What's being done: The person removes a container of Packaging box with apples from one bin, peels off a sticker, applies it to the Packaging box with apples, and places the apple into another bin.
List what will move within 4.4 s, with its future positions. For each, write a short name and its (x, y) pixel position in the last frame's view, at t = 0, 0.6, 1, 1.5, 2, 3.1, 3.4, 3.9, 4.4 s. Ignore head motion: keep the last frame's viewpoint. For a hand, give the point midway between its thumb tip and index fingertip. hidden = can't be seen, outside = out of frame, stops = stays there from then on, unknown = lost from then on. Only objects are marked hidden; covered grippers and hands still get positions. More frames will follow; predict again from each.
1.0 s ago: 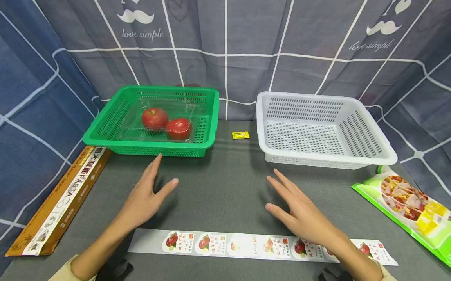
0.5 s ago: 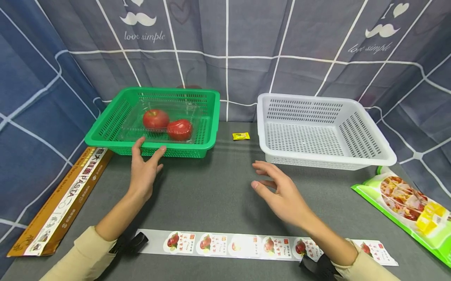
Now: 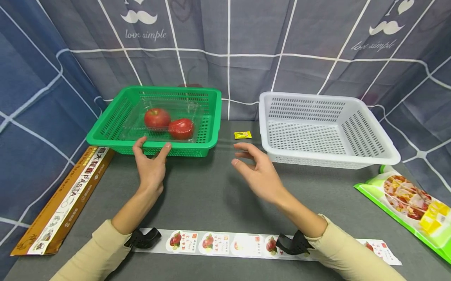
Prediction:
clear plastic box with two apples: (167, 121) (167, 121) (167, 121) (167, 122) (165, 121) (166, 120) (165, 119) (165, 117) (169, 111)
right hand: (231, 153) (191, 123) (185, 114) (186, 114) (180, 113) (179, 117) (179, 115) (182, 112) (190, 104)

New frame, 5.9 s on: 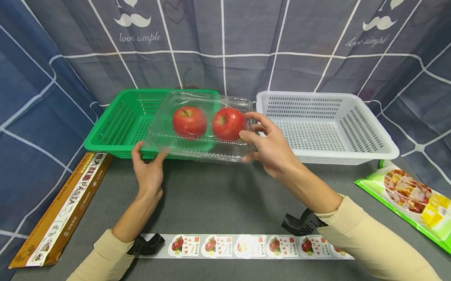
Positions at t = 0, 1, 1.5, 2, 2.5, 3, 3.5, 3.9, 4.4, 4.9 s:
clear plastic box with two apples: (203, 126) (230, 173) (235, 193) (240, 189) stops
left hand: (152, 143) (150, 143) (150, 142) (150, 143) (150, 142) (149, 143) (143, 145) (144, 163) (164, 210) (174, 238)
right hand: (239, 124) (277, 171) (278, 191) (278, 191) (277, 186) (277, 185) (277, 186) (285, 187) (268, 214) (207, 251)

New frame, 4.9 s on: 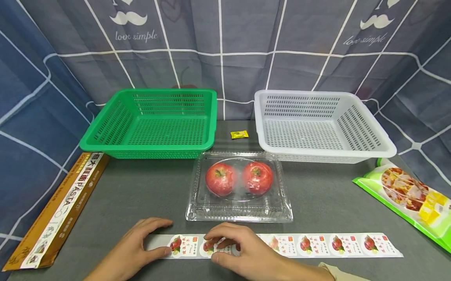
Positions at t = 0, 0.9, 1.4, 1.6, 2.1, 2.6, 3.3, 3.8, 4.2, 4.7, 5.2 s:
apple label sticker: (183, 246) (183, 246) (179, 245) (180, 246) (179, 246) (178, 248) (179, 252) (180, 254) (182, 255) (184, 256) (193, 240)
left hand: (172, 238) (166, 247) (164, 248) (164, 245) (163, 241) (165, 242) (163, 243) stops
right hand: (205, 252) (176, 250) (176, 243) (177, 242) (179, 245) (179, 248) (181, 254) (182, 254) (185, 255) (186, 255) (200, 240)

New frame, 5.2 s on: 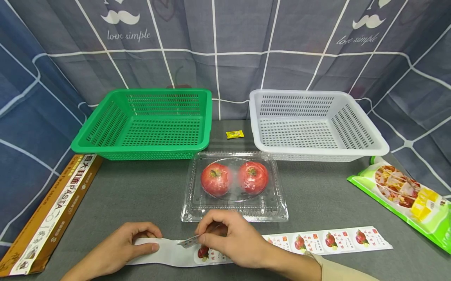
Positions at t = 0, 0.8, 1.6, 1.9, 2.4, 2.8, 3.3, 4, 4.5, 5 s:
apple label sticker: (189, 242) (235, 185) (233, 184) stops
left hand: (156, 246) (158, 243) (159, 242) (157, 244) (164, 226) (192, 189) (220, 185) (226, 193) (223, 195) (223, 197)
right hand: (196, 241) (240, 184) (238, 180) (237, 180) (239, 177) (232, 181) (234, 180) (234, 187) (237, 174) (234, 169)

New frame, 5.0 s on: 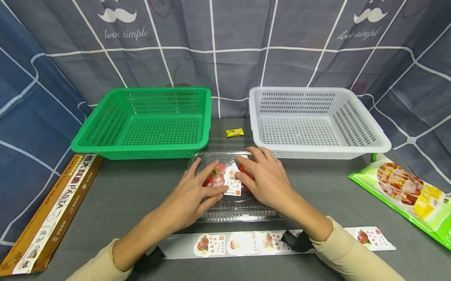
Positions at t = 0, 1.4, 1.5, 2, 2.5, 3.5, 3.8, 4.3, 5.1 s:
clear plastic box with two apples: (233, 187) (233, 187) (233, 187) (233, 187) (233, 188) (243, 187) (251, 158) (271, 124) (302, 108)
apple label sticker: (233, 180) (231, 182) (231, 182) (231, 182) (231, 183) (235, 181) (243, 150) (266, 112) (302, 97)
left hand: (223, 196) (197, 180) (197, 180) (197, 181) (193, 178) (184, 179) (189, 150) (221, 111) (267, 95)
right hand: (233, 167) (256, 182) (260, 181) (317, 145) (325, 142) stops

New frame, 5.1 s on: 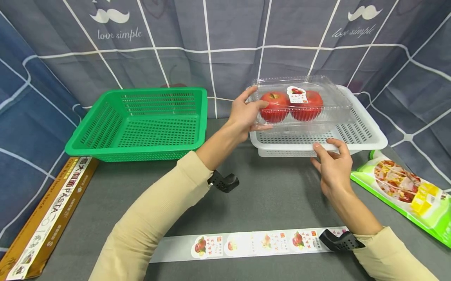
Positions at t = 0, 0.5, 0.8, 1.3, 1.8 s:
clear plastic box with two apples: (297, 106) (304, 118) stops
apple label sticker: (297, 95) (306, 105) (306, 110) (301, 112) (303, 114)
left hand: (262, 94) (278, 103) (280, 105) (271, 113) (273, 116)

